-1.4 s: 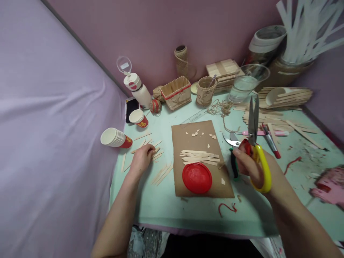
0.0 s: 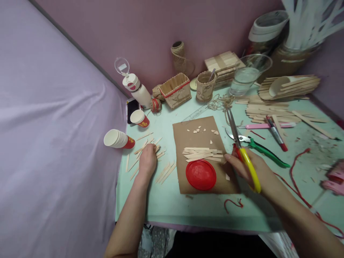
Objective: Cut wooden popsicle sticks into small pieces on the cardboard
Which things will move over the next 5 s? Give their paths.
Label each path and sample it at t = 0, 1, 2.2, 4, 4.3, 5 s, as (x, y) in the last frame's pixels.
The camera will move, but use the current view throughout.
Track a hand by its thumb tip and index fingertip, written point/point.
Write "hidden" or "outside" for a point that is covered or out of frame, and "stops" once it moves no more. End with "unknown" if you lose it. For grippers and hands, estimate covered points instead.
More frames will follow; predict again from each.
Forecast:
scissors with yellow and red handles: (240, 150) (232, 157) (218, 157) hidden (221, 159) (227, 134)
wooden popsicle stick: (157, 149) (199, 145) (202, 153) (201, 162) (202, 163) (198, 151)
left hand: (153, 149)/(156, 151) (205, 134)/(201, 137) (206, 138)/(201, 142) (206, 147)/(202, 148) (205, 147)/(203, 148) (198, 135)/(193, 137)
right hand: (223, 154)/(234, 161) (223, 165)/(229, 168) (212, 166)/(215, 161) unknown

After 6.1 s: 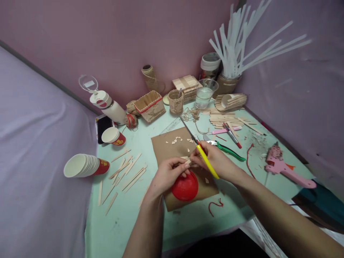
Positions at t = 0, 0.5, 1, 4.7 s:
scissors with yellow and red handles: (199, 147) (208, 147) (204, 170) hidden
wooden popsicle stick: (184, 165) (179, 159) (176, 162) (185, 171)
left hand: (191, 163)/(191, 166) (183, 156)/(184, 158) (179, 153)/(178, 153) (187, 159)/(187, 161)
right hand: (191, 157)/(197, 154) (195, 156)/(204, 158) (196, 178)/(196, 175) unknown

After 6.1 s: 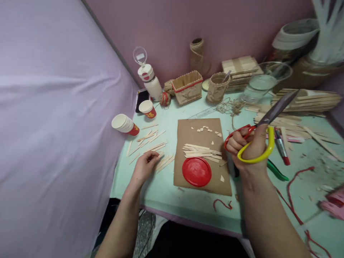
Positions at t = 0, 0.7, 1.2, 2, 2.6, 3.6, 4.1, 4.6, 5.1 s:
scissors with yellow and red handles: (259, 129) (260, 128) (269, 126) (271, 127) (273, 128) (281, 127) (297, 130) (305, 134) (286, 134)
left hand: (161, 156)/(160, 157) (165, 145)/(168, 144) (211, 128)/(212, 128) (210, 128)/(211, 129) (211, 125)/(211, 121) (206, 128)/(207, 125) (208, 132)/(210, 131) (167, 120)/(166, 120) (153, 145)/(154, 144)
right hand: (266, 118)/(246, 136) (267, 118)/(249, 136) (273, 117)/(252, 135) (272, 118)/(253, 135) (276, 118)/(255, 136) (286, 118)/(262, 135) (303, 118)/(278, 136) (302, 122)/(285, 140) (280, 125)/(274, 140)

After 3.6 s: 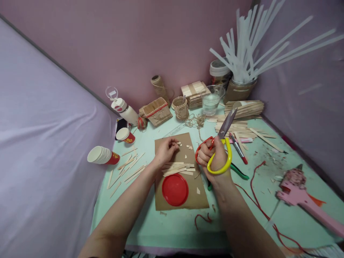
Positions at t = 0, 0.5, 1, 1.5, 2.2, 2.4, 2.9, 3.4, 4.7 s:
scissors with yellow and red handles: (219, 140) (228, 140) (233, 143) (223, 145) (218, 145) (215, 144) (220, 145) (219, 145) (209, 177)
wooden popsicle stick: hidden hidden hidden hidden hidden hidden hidden (132, 168) (165, 172)
left hand: (178, 146)/(178, 142) (180, 149)/(182, 148) (139, 146)/(140, 146) (132, 173)/(134, 171) (136, 172)/(138, 173) (136, 172)/(139, 172) (137, 172)/(139, 176) (132, 171)/(133, 172) (165, 162)/(163, 153)
right hand: (217, 133)/(211, 147) (227, 132)/(220, 147) (228, 134)/(225, 149) (219, 138)/(216, 151) (214, 138)/(213, 150) (209, 138)/(210, 152) (215, 134)/(213, 151) (214, 135)/(213, 151) (195, 179)/(207, 190)

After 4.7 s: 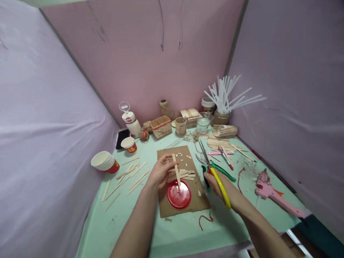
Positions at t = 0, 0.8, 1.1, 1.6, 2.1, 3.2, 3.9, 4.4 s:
scissors with yellow and red handles: (212, 171) (194, 165) (191, 166) (190, 166) (189, 164) (189, 166) (192, 160) (198, 151)
wooden popsicle stick: (176, 171) (180, 165) (179, 168) (179, 169) (179, 169) (178, 171) (175, 169) (172, 156)
left hand: (178, 160)/(174, 156) (182, 157)/(179, 158) (181, 159)/(178, 160) (182, 160)/(178, 162) (181, 160)/(178, 163) (180, 162)/(179, 164) (176, 159)/(175, 161) (169, 153)/(165, 155)
right hand: (203, 172)/(211, 182) (185, 169)/(186, 175) (184, 171)/(186, 176) (183, 169)/(185, 175) (182, 167)/(185, 177) (180, 166)/(189, 177) (184, 160)/(198, 171) (186, 159)/(191, 162)

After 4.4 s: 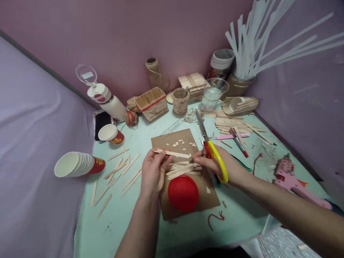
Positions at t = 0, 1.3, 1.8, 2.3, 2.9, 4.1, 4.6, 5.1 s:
scissors with yellow and red handles: (210, 145) (206, 166) (199, 174) (198, 173) (197, 172) hidden (197, 169) hidden
wooden popsicle stick: (172, 153) (167, 165) (180, 173) (181, 173) (180, 174) (180, 173) (180, 174) (176, 173)
left hand: (167, 151)/(161, 152) (171, 151)/(170, 154) (180, 155)/(177, 158) (183, 159)/(179, 159) (182, 158)/(179, 160) (183, 160)/(180, 162) (182, 161)/(181, 163) (179, 159)/(177, 162)
right hand: (192, 159)/(199, 159) (198, 173)/(204, 182) (190, 186)/(188, 184) (189, 184)/(187, 183) (185, 182)/(188, 188) unknown

